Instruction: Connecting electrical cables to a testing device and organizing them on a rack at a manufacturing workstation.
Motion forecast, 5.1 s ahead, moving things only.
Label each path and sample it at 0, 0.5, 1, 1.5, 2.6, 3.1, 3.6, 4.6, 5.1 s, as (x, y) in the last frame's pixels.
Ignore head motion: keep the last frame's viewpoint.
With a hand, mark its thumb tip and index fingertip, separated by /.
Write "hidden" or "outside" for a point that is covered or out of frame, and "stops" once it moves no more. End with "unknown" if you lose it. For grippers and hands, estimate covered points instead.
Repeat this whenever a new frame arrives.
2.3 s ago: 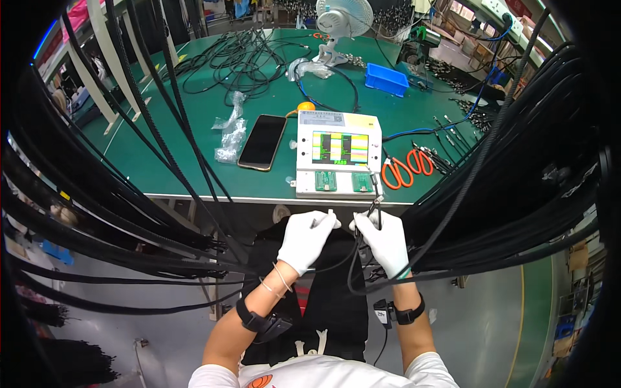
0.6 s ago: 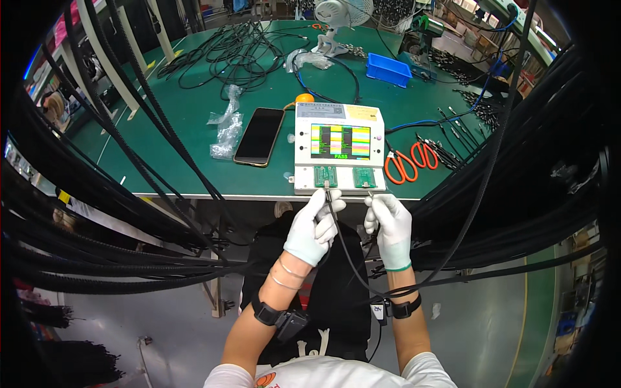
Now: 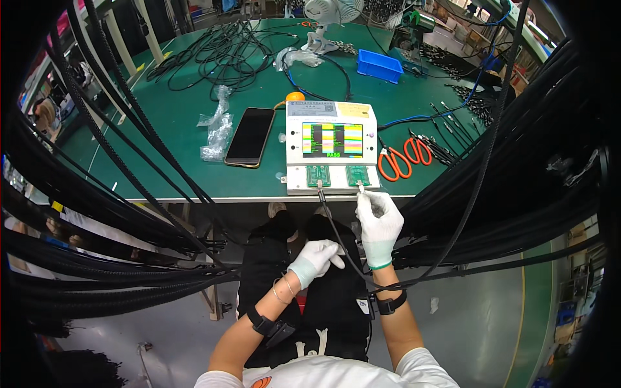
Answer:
black braided cable: (448, 250) (442, 244) (191, 94) (191, 94) (191, 94) (251, 183) (268, 186) (233, 184) (233, 184)
black braided cable: hidden hidden hidden hidden (423, 224) (362, 145) (379, 134) (416, 209) (409, 205)
left hand: (335, 244)/(344, 251) (371, 296)/(378, 294) (242, 213)/(255, 200) (272, 295)/(278, 292) (353, 261)/(358, 254) (310, 194)/(314, 198) (320, 193)/(332, 204) (320, 197)/(338, 193) (318, 210)/(322, 211)

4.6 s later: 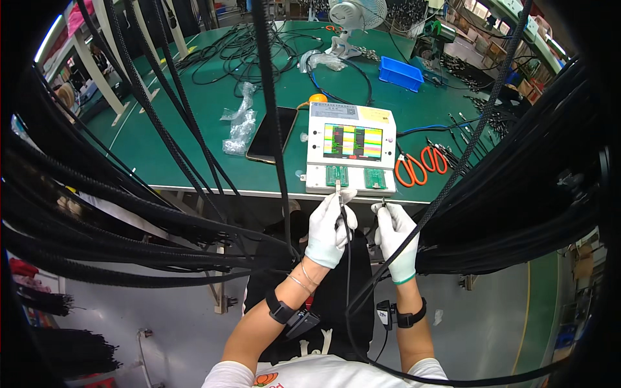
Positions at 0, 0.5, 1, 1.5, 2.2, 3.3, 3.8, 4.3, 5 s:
black braided cable: (427, 215) (421, 212) (423, 213) (244, 120) hidden hidden (177, 53) (177, 53) hidden
left hand: (335, 197)/(352, 195) (331, 210)/(335, 212) (336, 257)/(331, 257) (335, 302)/(324, 299) (317, 326)/(317, 313) unknown
right hand: (381, 210)/(375, 209) (373, 205)/(372, 213) (373, 196)/(373, 210) (495, 363)/(564, 286) unknown

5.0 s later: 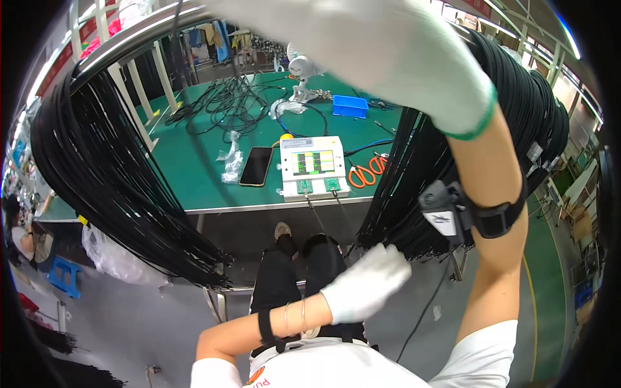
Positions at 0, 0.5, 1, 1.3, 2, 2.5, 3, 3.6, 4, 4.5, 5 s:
black braided cable: (180, 39) (215, 125) (215, 125) (215, 125) (187, 180) (182, 187) hidden hidden hidden hidden hidden
black braided cable: hidden (491, 33) (432, 8) (425, 45) (412, 174) (404, 185) (401, 196) (417, 248) (410, 236) (423, 236) (423, 232)
left hand: (389, 298)/(404, 279) (310, 212)/(292, 186) (360, 162)/(349, 125) (349, 173)/(346, 141) (316, 208)/(321, 214) (327, 235)/(333, 240) (325, 249)/(333, 255) (331, 250)/(340, 252) (323, 236)/(336, 246) (315, 219)/(323, 227) (320, 209)/(317, 218)
right hand: (422, 0)/outside (493, 46)/(487, 24) (452, 5)/outside (375, 59)/(377, 32) (346, 196)/(337, 206) (347, 197)/(336, 205) (353, 205)/(340, 211) (357, 271)/(345, 263) (345, 241)/(340, 238) (351, 210)/(342, 212) (345, 202)/(344, 205)

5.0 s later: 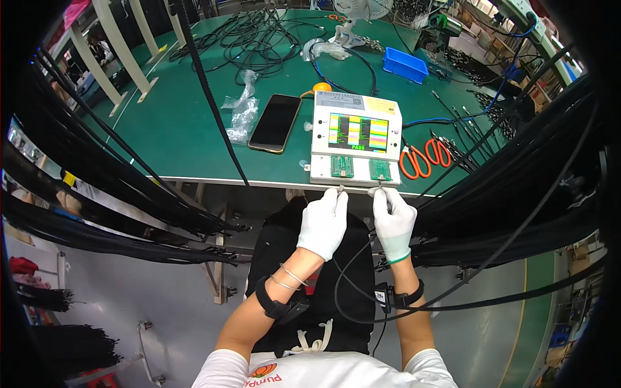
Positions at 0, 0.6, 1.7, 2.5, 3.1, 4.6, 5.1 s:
black braided cable: (475, 272) (475, 276) (480, 277) (379, 340) (194, 130) (207, 136) (262, 142)
black braided cable: hidden hidden hidden hidden (469, 197) (362, 126) (401, 141)
left hand: (344, 194)/(339, 203) (350, 184)/(346, 208) (327, 190)/(342, 218) (323, 249)/(333, 233) (365, 243)/(378, 260) (344, 184)/(345, 189) (342, 196)/(349, 201)
right hand: (380, 190)/(376, 194) (376, 191)/(380, 201) (380, 189)/(384, 203) (387, 216)/(392, 217) (419, 190)/(428, 161) (383, 185)/(373, 195) (389, 196)/(387, 195)

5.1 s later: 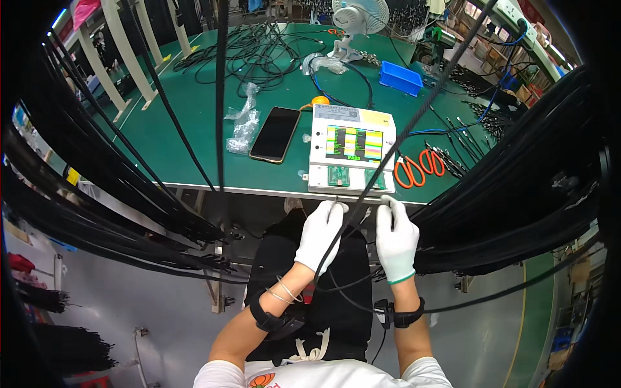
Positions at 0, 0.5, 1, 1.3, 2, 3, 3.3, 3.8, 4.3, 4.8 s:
black braided cable: (393, 150) (365, 145) (355, 143) (356, 142) (360, 141) (132, 132) (132, 132) (132, 132) (132, 132) (185, 190)
black braided cable: hidden hidden hidden hidden hidden hidden hidden (411, 234) (422, 315) (437, 247)
left hand: (339, 205)/(345, 211) (336, 192)/(356, 203) (329, 193)/(350, 203) (343, 262)/(344, 271) (361, 287)/(360, 290) (364, 197)/(368, 176) (415, 189)/(417, 152) (353, 266)/(355, 250) (351, 263)/(359, 266) (339, 224)/(334, 209)
right hand: (384, 205)/(383, 204) (380, 205)/(370, 211) (378, 197)/(372, 205) stops

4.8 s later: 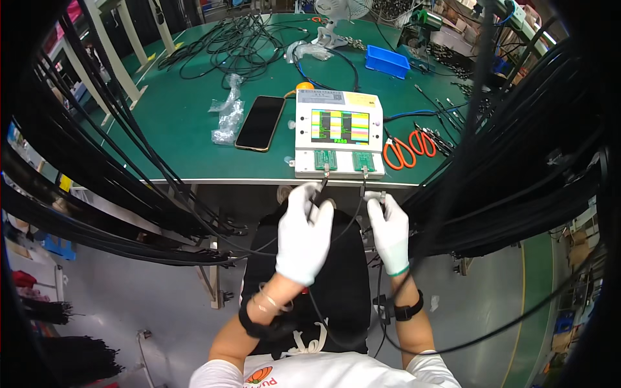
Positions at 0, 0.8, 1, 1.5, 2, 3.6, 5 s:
black braided cable: (165, 179) (178, 155) (178, 155) (178, 155) hidden hidden hidden
black braided cable: (432, 228) (416, 202) (429, 208) (457, 219) (477, 221) (231, 139) (133, 245)
left hand: (329, 209)/(323, 194) (331, 189)/(326, 197) (331, 185)/(325, 194) (332, 178)/(341, 193) (329, 177)/(344, 192) (261, 219)/(271, 198) (363, 234)/(362, 215)
right hand: (371, 201)/(366, 199) (373, 192)/(373, 186) (372, 193)/(367, 192) (363, 188)/(353, 195) (361, 189)/(350, 198) (524, 216)/(551, 203) (387, 214)/(379, 211)

